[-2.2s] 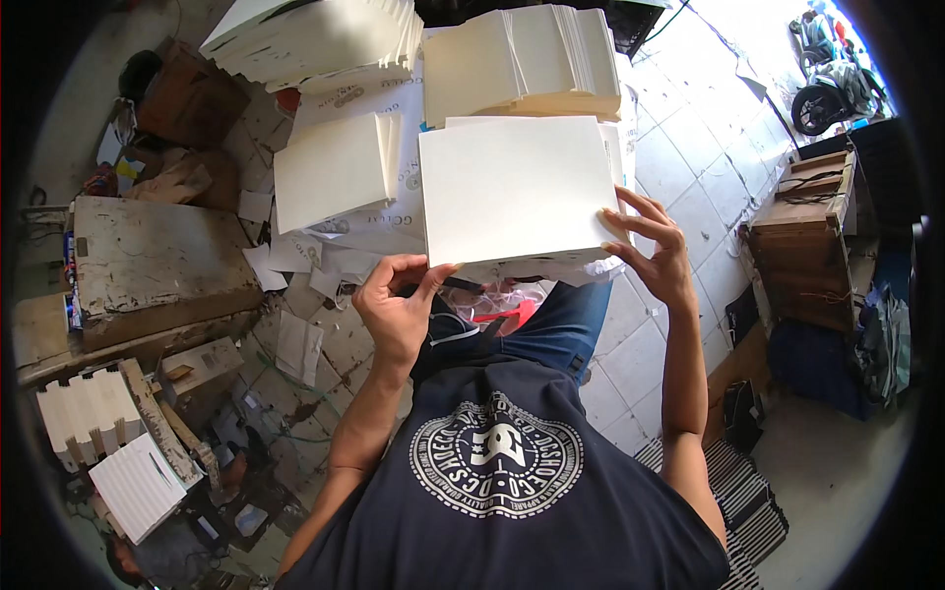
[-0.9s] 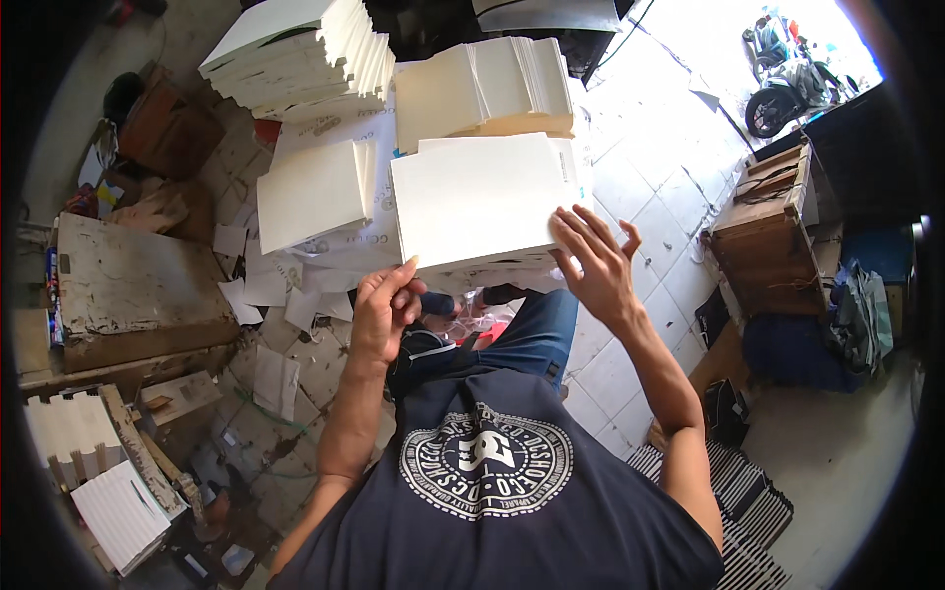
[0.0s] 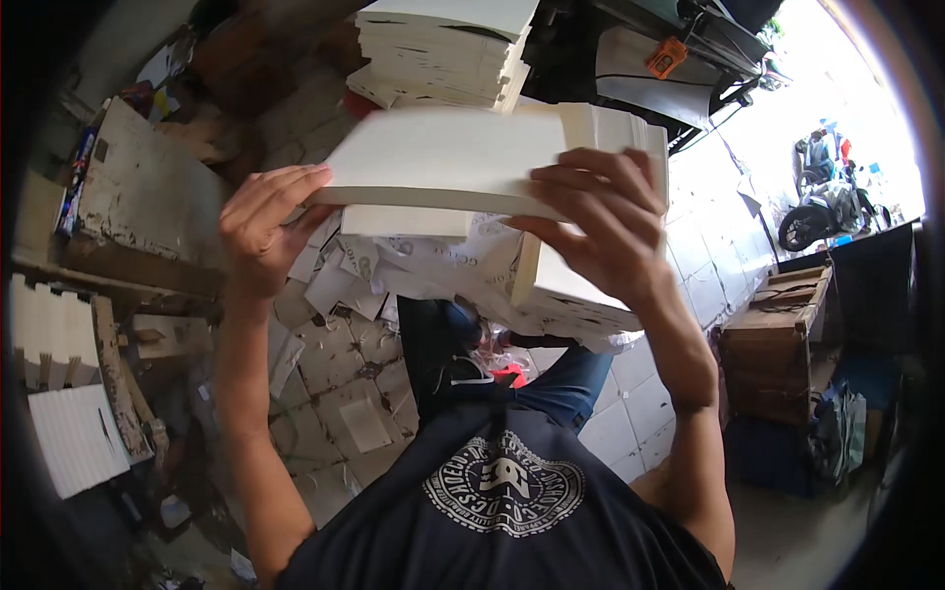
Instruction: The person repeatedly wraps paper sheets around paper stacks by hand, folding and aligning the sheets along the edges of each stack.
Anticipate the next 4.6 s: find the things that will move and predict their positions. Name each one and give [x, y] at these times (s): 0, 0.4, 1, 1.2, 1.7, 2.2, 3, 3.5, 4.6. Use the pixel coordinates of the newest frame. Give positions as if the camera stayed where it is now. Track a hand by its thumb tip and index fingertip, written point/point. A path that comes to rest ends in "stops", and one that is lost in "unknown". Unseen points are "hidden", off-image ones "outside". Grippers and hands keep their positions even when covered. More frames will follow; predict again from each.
cream-covered paper stack: [440, 159] [415, 189] stops
cream paper sheet: hidden [543, 144] [639, 89] [529, 277] [558, 378] [551, 405] [753, 281] [607, 261] [592, 260]
left hand: [340, 211]/[342, 183] [347, 234]/[347, 222] [328, 261]/[317, 238] [544, 446]/[573, 439] [567, 357]/[578, 340] [577, 388]/[578, 367] [542, 293]/[518, 284] [527, 323]/[504, 321] [520, 317]/[516, 313]
right hand: [519, 228]/[542, 203] [579, 153]/[607, 161] [667, 127]/[664, 124] [649, 315]/[657, 308] [581, 364]/[581, 353] [571, 384]/[575, 379] [797, 335]/[795, 327] [679, 290]/[673, 288] [660, 284]/[651, 286]

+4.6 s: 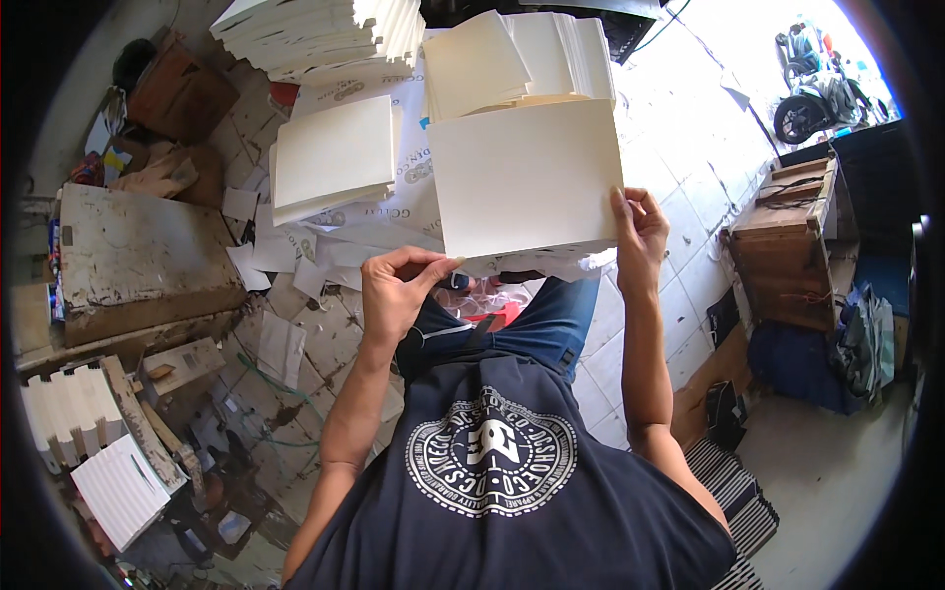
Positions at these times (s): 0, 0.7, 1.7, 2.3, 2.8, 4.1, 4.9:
white printed paper stack: hidden [535, 250] [533, 249] [530, 215] [534, 194] [530, 181] [530, 181]
cream paper sheet: [474, 65] [474, 65] [474, 65] [474, 65] [474, 65] [466, 48] [467, 386]
left hand: [451, 261]/[447, 258] [445, 250]/[450, 269] [445, 253]/[446, 267] [440, 254]/[445, 266] [429, 270]/[455, 272] [544, 76]/[510, 69] [471, 408]/[481, 368]
right hand: [619, 191]/[610, 195] [615, 192]/[608, 194] [606, 196]/[611, 203] [487, 297]/[499, 242] [476, 275]/[473, 204] [672, 268]/[703, 256] [555, 379]/[547, 354]

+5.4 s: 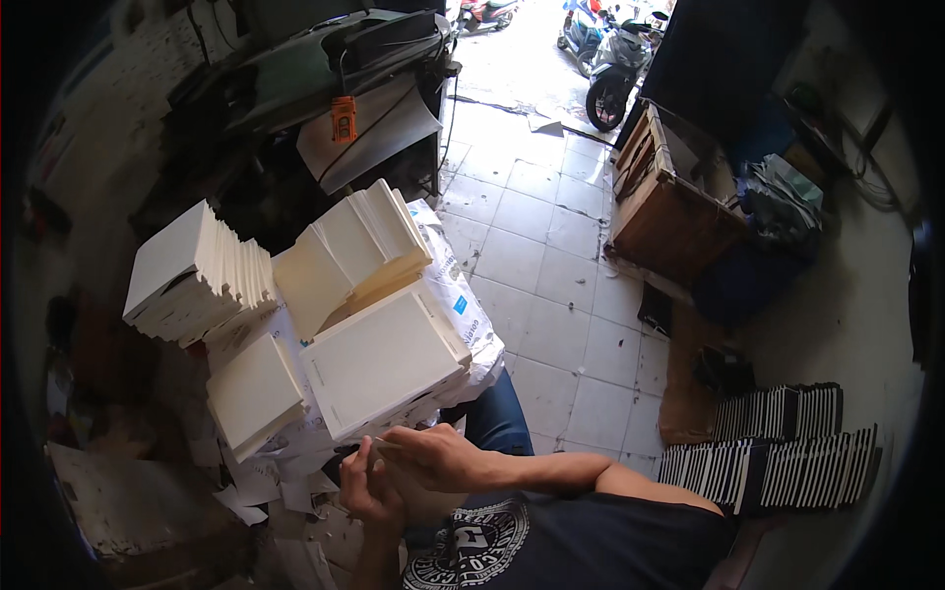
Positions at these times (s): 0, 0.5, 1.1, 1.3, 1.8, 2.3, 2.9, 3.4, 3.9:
cream paper sheet: [421, 499] [433, 495] [433, 493] [413, 442] [413, 387] [367, 358] [378, 358] stops
left hand: [383, 460]/[367, 441] [392, 451]/[380, 445] [397, 453]/[387, 452] [406, 489]/[393, 488] [272, 435]/[340, 432] [301, 363]/[310, 360] [311, 381]/[309, 414] stops
right hand: [397, 459]/[387, 440] [403, 453]/[399, 445] [404, 453]/[409, 446] [465, 401]/[462, 393] [552, 379]/[538, 346] [435, 325]/[430, 310] [425, 339]/[435, 340] stops

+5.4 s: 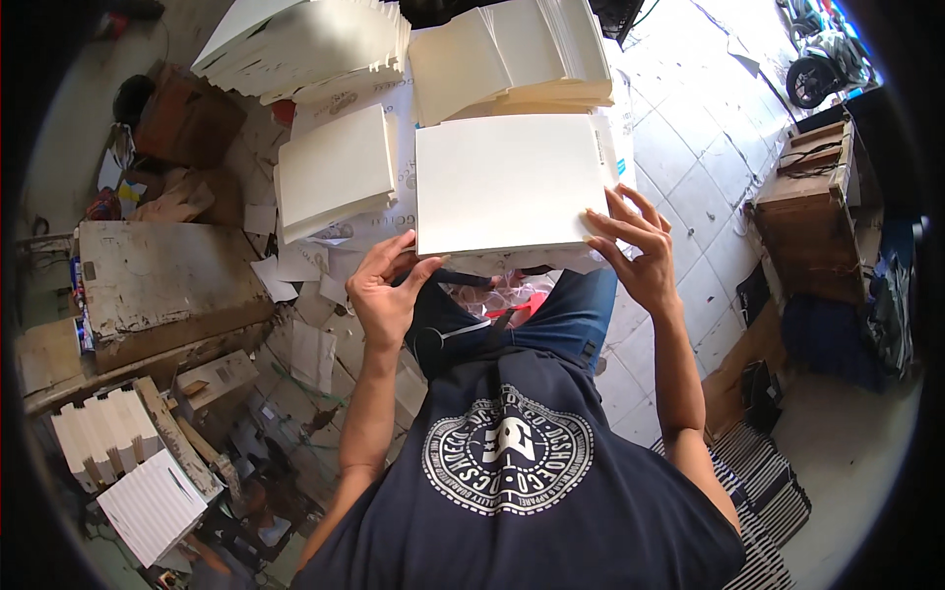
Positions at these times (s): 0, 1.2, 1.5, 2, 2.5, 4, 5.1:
white printed paper stack: [509, 248] [515, 249] [521, 229] [520, 182] [304, 132] [334, 166] [334, 166]
cream paper sheet: [509, 181] [511, 183] [515, 178] [518, 169] [305, 129] [334, 166] [334, 166]
cream paper sheet: hidden hidden hidden hidden hidden [525, 53] [521, 371]
left hand: [433, 258]/[416, 233] [432, 244]/[443, 268] [422, 239]/[438, 256] [481, 262]/[426, 203] [284, 200]/[274, 154] [417, 326]/[392, 295] [513, 326]/[510, 300]
right hand: [588, 246]/[590, 214] [580, 253]/[585, 206] [447, 301]/[444, 235] [587, 245]/[573, 228] [660, 158]/[664, 137] [616, 42]/[622, 44] [526, 326]/[529, 312]

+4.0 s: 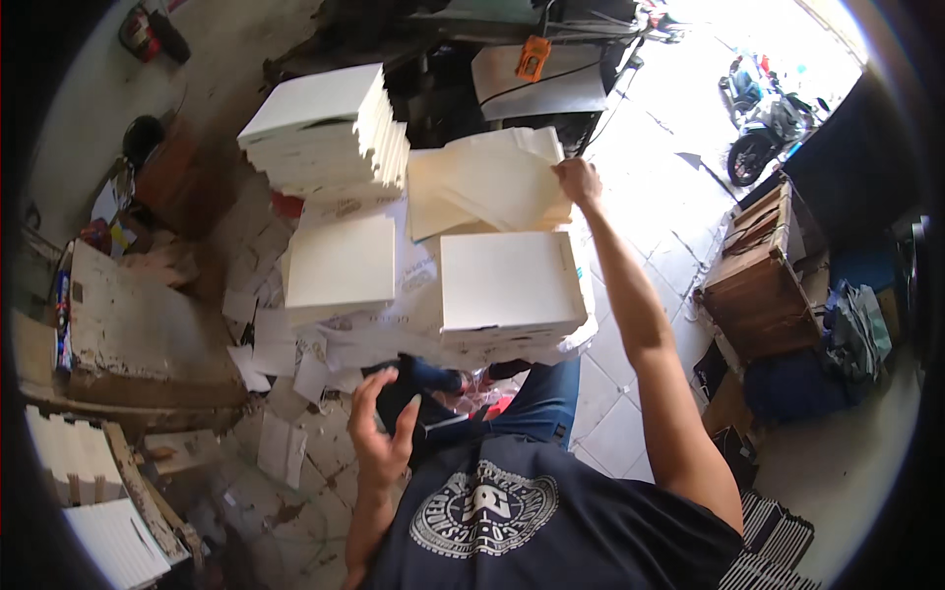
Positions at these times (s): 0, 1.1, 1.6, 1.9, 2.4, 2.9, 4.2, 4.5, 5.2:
white printed paper stack: [509, 280] [509, 280] [509, 280] [509, 280] [509, 280] [509, 280] hidden hidden [510, 342]
cream paper sheet: [499, 177] [511, 432] [498, 414] [517, 420] [654, 353] [590, 222] [504, 283] stops
left hand: [422, 399]/[403, 372] [503, 395]/[497, 377] [491, 382]/[490, 366] [518, 400]/[512, 381] [448, 448]/[442, 441] [446, 330]/[440, 339] [451, 359]/[445, 356] [451, 354]/[448, 361] [439, 350]/[444, 359]
right hand: [573, 164]/[577, 166] [514, 394]/[514, 384] [500, 388]/[501, 376] [521, 391]/[520, 388] [731, 371]/[728, 354] [658, 284]/[658, 268] [575, 300]/[576, 282] [574, 301]/[575, 282] [568, 300]/[572, 303]

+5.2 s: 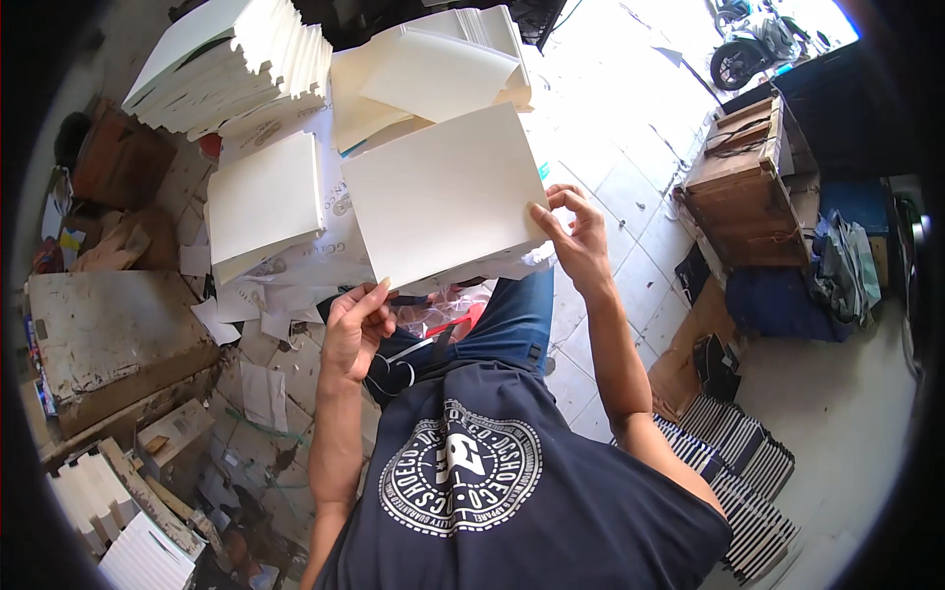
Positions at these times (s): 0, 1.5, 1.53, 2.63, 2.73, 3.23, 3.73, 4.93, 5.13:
white printed paper stack: [465, 264] [404, 151] [399, 134] [434, 204] [434, 204] [434, 204] [434, 204] hidden hidden
cream paper sheet: [446, 195] [404, 161] [399, 144] hidden hidden hidden hidden hidden hidden
cream paper sheet: [439, 75] hidden hidden [391, 166] [391, 343] [462, 367] [464, 370] [415, 186] [426, 193]
left hand: [379, 284]/[388, 293] [350, 277]/[360, 253] [357, 273]/[361, 246] [369, 413]/[311, 383] [472, 442]/[453, 428] [453, 339]/[441, 313] [462, 348]/[446, 334] [340, 224]/[336, 261] [348, 221]/[340, 257]
right hand: [534, 209]/[539, 212] [467, 203]/[486, 166] [512, 182]/[538, 152] [482, 191]/[499, 163] [486, 348]/[484, 340] [463, 331]/[461, 318] [467, 340]/[471, 336] [510, 195]/[520, 200] [510, 200]/[520, 204]

